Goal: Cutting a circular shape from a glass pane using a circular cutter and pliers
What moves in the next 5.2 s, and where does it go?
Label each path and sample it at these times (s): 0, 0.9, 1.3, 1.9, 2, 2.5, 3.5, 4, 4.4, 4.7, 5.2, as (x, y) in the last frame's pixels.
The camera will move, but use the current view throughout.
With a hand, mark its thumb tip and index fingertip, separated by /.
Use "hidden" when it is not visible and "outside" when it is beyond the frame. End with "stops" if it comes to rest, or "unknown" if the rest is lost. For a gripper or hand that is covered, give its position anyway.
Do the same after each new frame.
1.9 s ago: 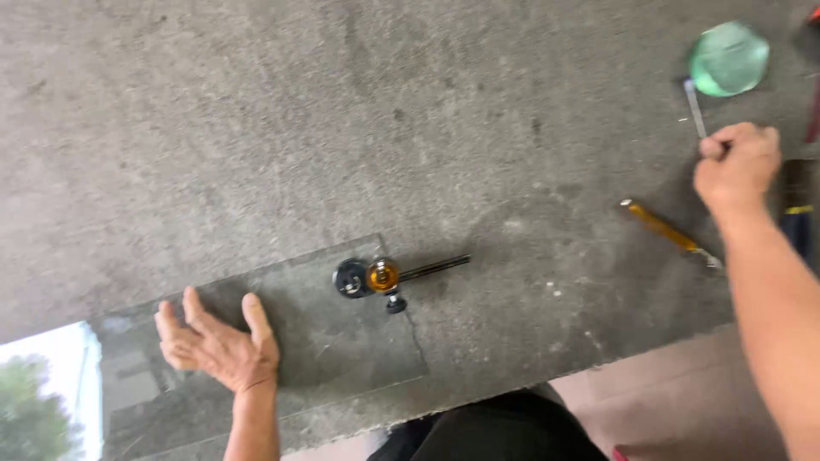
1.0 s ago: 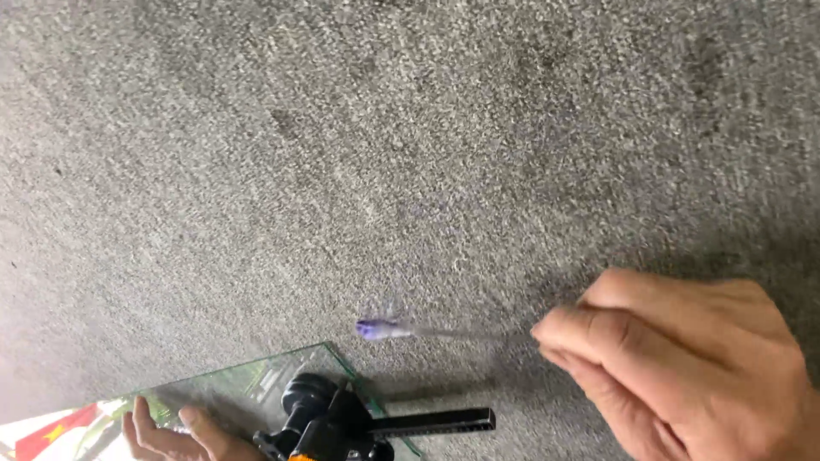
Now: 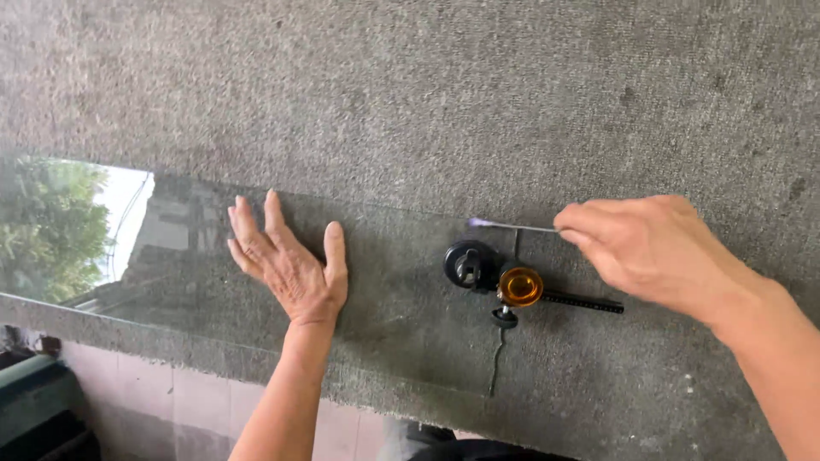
purple-tipped oil swab: (515, 227) (417, 263) (480, 319) (397, 294) (386, 286) (440, 267) outside outside outside stops
left hand: (334, 225)/(273, 195) (301, 223)/(225, 180) stops
right hand: (576, 240)/(572, 239) (406, 306)/(409, 307) (457, 364)/(461, 365) (408, 338)/(410, 339) (392, 332)/(394, 332) (426, 308)/(429, 311) outside outside outside (645, 348)/(659, 337) (591, 304)/(598, 300)

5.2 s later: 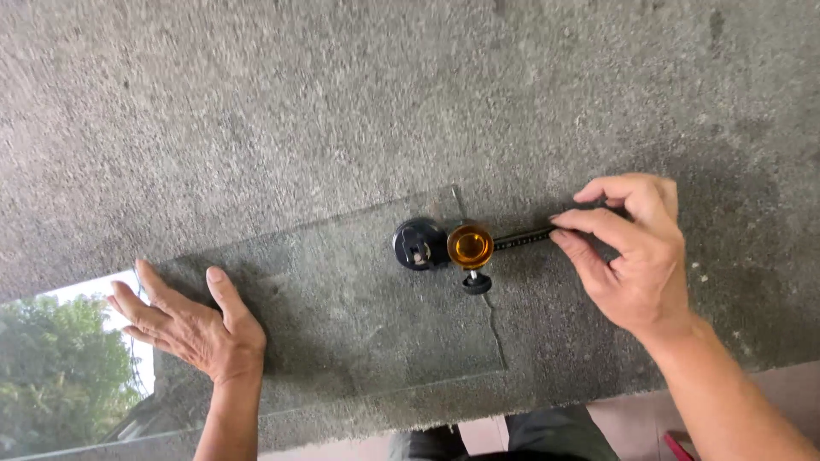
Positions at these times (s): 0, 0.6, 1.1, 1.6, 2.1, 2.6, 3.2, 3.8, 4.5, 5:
black circular glass cutter with orange knob: (468, 247) (447, 281) (343, 311) (360, 324) (383, 218) (458, 227) (450, 247) (429, 267) (316, 113) (304, 149)
amber-handled pen glass cutter: outside outside outside outside outside outside outside outside outside (484, 273)
left hand: (214, 271)/(138, 264) (214, 270)/(135, 263) (207, 273)/(124, 268) (212, 270)/(124, 266) (212, 272)/(121, 268) (208, 274)/(117, 268) (263, 282)/(164, 257) (412, 277)/(403, 237) (321, 154)/(303, 129) (266, 225)/(166, 206)
right hand: (553, 226)/(558, 218) (474, 347)/(481, 356) (364, 349)/(364, 328) (400, 325)/(312, 283) (366, 196)/(338, 90) (493, 207)/(529, 130) (480, 230)/(529, 166) (393, 274)/(404, 248) outside (503, 286)/(508, 274)

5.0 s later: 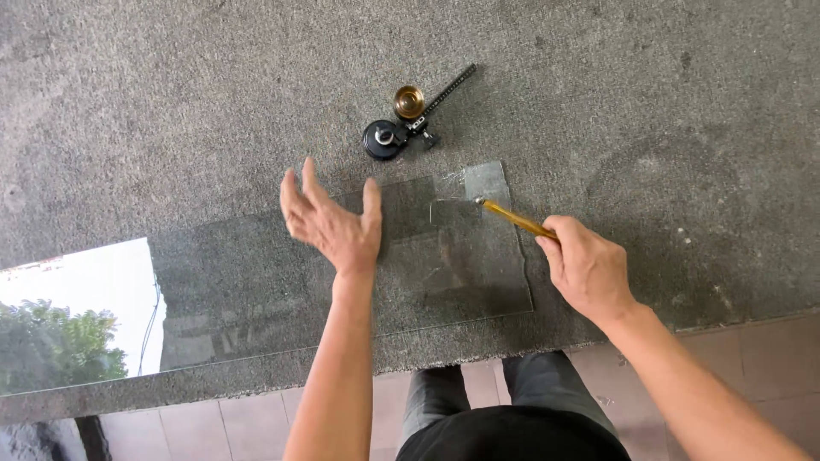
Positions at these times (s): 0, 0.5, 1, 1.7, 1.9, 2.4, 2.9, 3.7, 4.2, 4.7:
black circular glass cutter with orange knob: (410, 124) (410, 124) (410, 124) (483, 231) (516, 304) (397, 288) (520, 278) (524, 280) (523, 288) (519, 296)
amber-handled pen glass cutter: (529, 225) (528, 228) (680, 153) stops
left hand: (370, 178)/(309, 155) (370, 212)/(307, 190) (410, 155)/(360, 117) (472, 251)/(472, 234) (496, 319)/(495, 306) (417, 301)/(407, 284) (496, 296)/(498, 276) (489, 293)/(482, 258) stops
right hand: (543, 238)/(547, 229) (543, 237)/(551, 229) (678, 179)/(696, 170) (641, 216)/(647, 197) (619, 259)/(597, 243) (500, 319)/(509, 309) (583, 246)/(587, 246) (593, 256)/(586, 257) stops

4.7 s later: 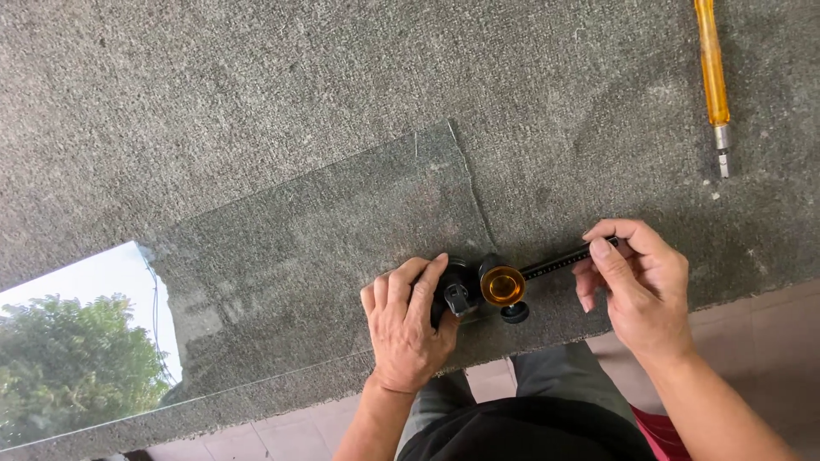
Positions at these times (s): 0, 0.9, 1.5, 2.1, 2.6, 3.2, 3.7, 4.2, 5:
purple-tipped oil swab: outside outside outside outside outside outside outside outside (524, 320)
black circular glass cutter with orange knob: (501, 284) (491, 286) (495, 285) (483, 292) (463, 287) (484, 283) (500, 275) stops
right hand: (596, 244)/(586, 242) (592, 257)/(587, 250) (593, 246)/(583, 246) (469, 330)/(473, 304) (437, 313)/(453, 301) (442, 258)/(483, 268) outside outside (536, 335)/(537, 330)

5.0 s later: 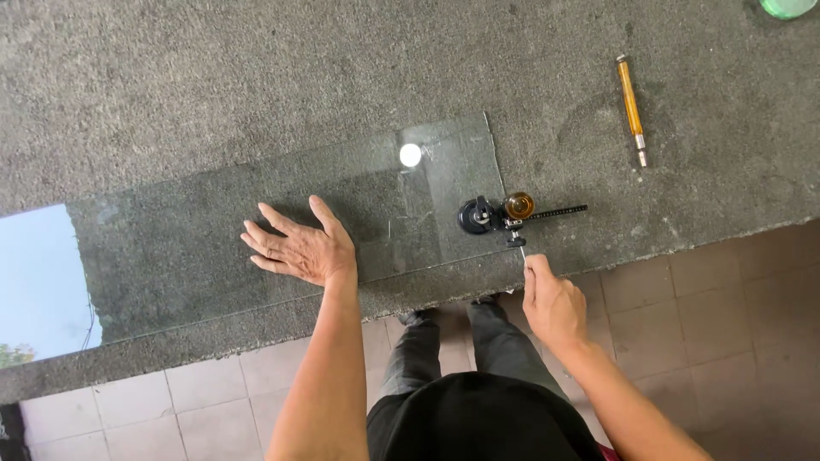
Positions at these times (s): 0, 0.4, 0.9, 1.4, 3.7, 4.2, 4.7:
purple-tipped oil swab: (523, 252) (499, 261) (473, 268) (464, 249) (773, 26) hidden hidden
right hand: (528, 275)/(528, 274) (518, 290)/(518, 289) (499, 295)/(498, 296) (479, 286)/(477, 286) (759, 56)/(769, 57) (583, 209)/(581, 197) (560, 221)/(568, 218)

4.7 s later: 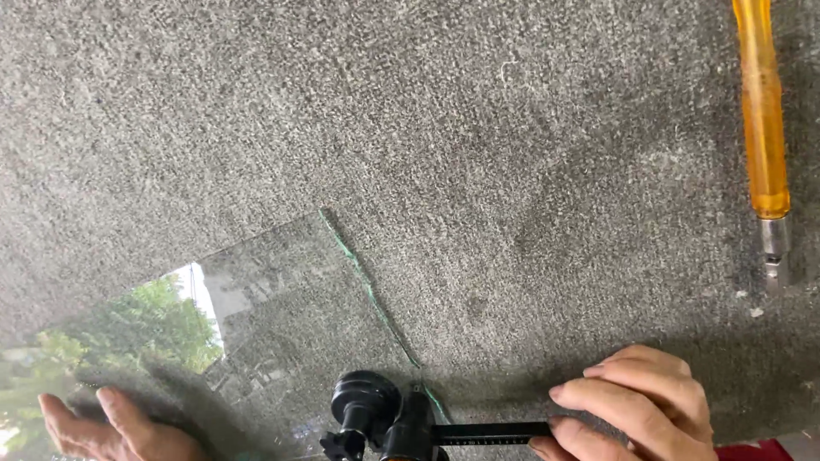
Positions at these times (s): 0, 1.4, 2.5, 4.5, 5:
black circular glass cutter with orange knob: (410, 430) outside (353, 442) hidden hidden
left hand: (106, 393)/(38, 402) (74, 433)/(1, 434) (88, 412)/(2, 418) unknown
right hand: (531, 433)/(551, 425) outside (405, 361)/(488, 322) unknown

